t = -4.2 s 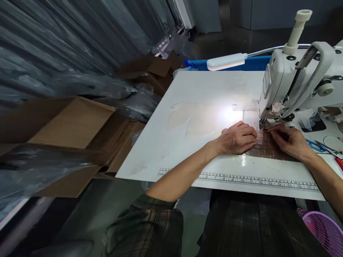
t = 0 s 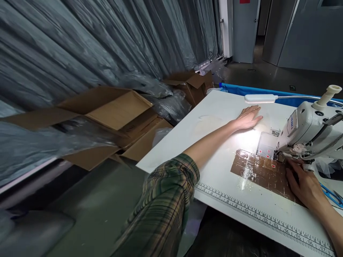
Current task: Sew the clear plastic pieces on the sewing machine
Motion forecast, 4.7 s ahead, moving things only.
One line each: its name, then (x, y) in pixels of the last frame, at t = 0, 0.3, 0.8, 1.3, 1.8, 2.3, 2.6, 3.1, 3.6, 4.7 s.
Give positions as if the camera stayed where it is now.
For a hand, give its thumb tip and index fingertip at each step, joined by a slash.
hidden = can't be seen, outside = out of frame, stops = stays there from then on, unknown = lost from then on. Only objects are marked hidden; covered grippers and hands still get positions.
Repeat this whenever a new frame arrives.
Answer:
clear plastic piece: hidden hidden (250, 123) (231, 139) (227, 138) (229, 139) (229, 139) (228, 137) (243, 157) (269, 171)
left hand: (261, 116)/(260, 109) (251, 126)/(248, 126) (248, 120)/(248, 114) (229, 138)/(223, 139) (225, 135)/(220, 140) (226, 137)/(221, 141) (226, 137)/(220, 140) (225, 136)/(218, 142) (240, 155)/(238, 161) (267, 163)/(263, 159)
right hand: (288, 170)/(282, 159) (287, 168)/(282, 157) (288, 169)/(283, 158) (287, 170)/(283, 162) (289, 171)/(285, 161) (288, 171)/(284, 160) (288, 169)/(285, 161) (287, 169)/(283, 161) (285, 178)/(280, 169) (277, 176)/(278, 172)

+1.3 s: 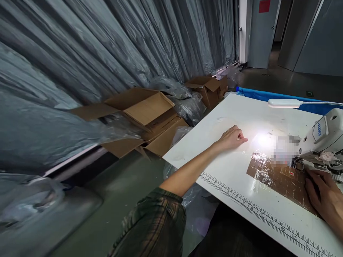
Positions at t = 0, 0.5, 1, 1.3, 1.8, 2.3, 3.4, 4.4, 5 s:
clear plastic piece: (248, 141) (244, 140) (246, 141) (246, 141) (245, 139) (261, 160) (288, 178) (288, 168) (290, 149)
left hand: (246, 140)/(240, 141) (242, 136)/(238, 141) (243, 139)/(239, 142) (243, 139)/(237, 141) (242, 138)/(236, 143) (258, 158)/(255, 163) (286, 169)/(281, 164) (280, 156)/(278, 153) (290, 142)/(292, 146)
right hand: (307, 179)/(301, 170) (308, 180)/(303, 170) (307, 181)/(302, 169) (308, 178)/(303, 169) (307, 178)/(302, 169) (306, 187)/(299, 176) (297, 183)/(297, 180) (303, 173)/(306, 185) (305, 182)/(314, 186)

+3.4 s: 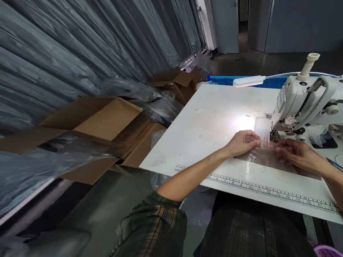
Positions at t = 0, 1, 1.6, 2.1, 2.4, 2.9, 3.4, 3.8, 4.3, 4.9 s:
clear plastic piece: (266, 150) (266, 142) (267, 125) (263, 150) (259, 151) (257, 150) (261, 150) stops
left hand: (263, 143)/(259, 140) (257, 133)/(256, 131) (266, 119)/(268, 123) (261, 139)/(256, 147) (257, 154)/(256, 143) (248, 132)/(248, 132) (259, 153)/(253, 132) (258, 156)/(255, 137) stops
right hand: (273, 152)/(275, 150) (277, 143)/(282, 152) (280, 150)/(289, 151) (263, 147)/(265, 145) (272, 148)/(269, 146) (271, 150)/(263, 142) (275, 149)/(266, 141) (274, 153)/(266, 142) (274, 154)/(267, 145) (277, 154)/(267, 149)

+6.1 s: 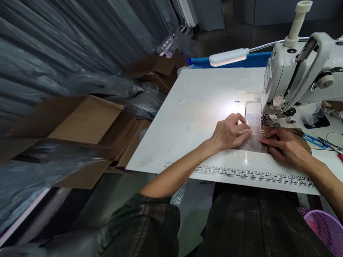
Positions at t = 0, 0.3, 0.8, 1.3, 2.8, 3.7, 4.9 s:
clear plastic piece: (254, 138) (256, 137) (256, 136) (256, 136) (258, 137) (259, 130) (257, 131)
left hand: (251, 130)/(249, 129) (257, 134)/(258, 131) (260, 131)/(262, 125) (257, 130)/(262, 124) (259, 137)/(260, 136) (258, 131)/(260, 121) (256, 139)/(256, 138)
right hand: (268, 144)/(259, 141) (268, 144)/(258, 142) (268, 140)/(258, 134) (268, 139)/(258, 133) (269, 139)/(258, 133) (273, 135)/(264, 128) (262, 137)/(259, 138)

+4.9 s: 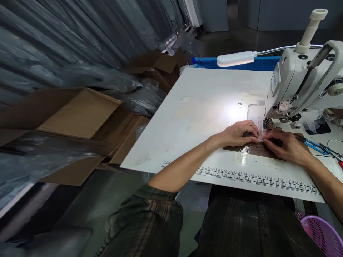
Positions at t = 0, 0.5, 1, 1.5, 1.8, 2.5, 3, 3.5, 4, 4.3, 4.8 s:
left hand: (258, 142)/(257, 141) (256, 141)/(259, 142) (255, 140)/(256, 141) (254, 133)/(252, 133) (255, 142)/(253, 141) (255, 138)/(252, 140) (255, 137)/(252, 140) (250, 139)/(256, 139) (252, 139)/(253, 140) (257, 141)/(257, 141) (255, 143)/(255, 143)
right hand: (264, 141)/(261, 142) (265, 142)/(262, 143) (262, 147)/(263, 141) (266, 145)/(264, 148) (275, 138)/(268, 140) (266, 141)/(262, 141) (265, 144)/(260, 142) (263, 142)/(261, 144) (270, 138)/(263, 139) (272, 137)/(265, 135) (263, 143)/(261, 137)

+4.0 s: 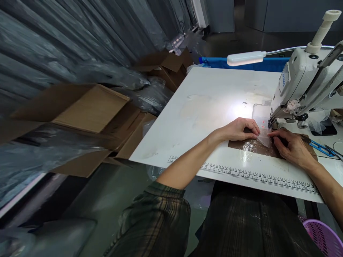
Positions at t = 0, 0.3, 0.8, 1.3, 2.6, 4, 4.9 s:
left hand: (257, 138)/(258, 139) (261, 140)/(262, 140) (260, 142)/(259, 142) (259, 145)/(263, 143) (259, 141)/(260, 140) (262, 141)/(260, 146) (258, 146)/(262, 146)
right hand: (275, 138)/(268, 138) (277, 136)/(270, 135) (267, 142)/(265, 137) (280, 134)/(275, 133) (268, 141)/(266, 143) (277, 138)/(268, 131) (274, 139)/(266, 133)

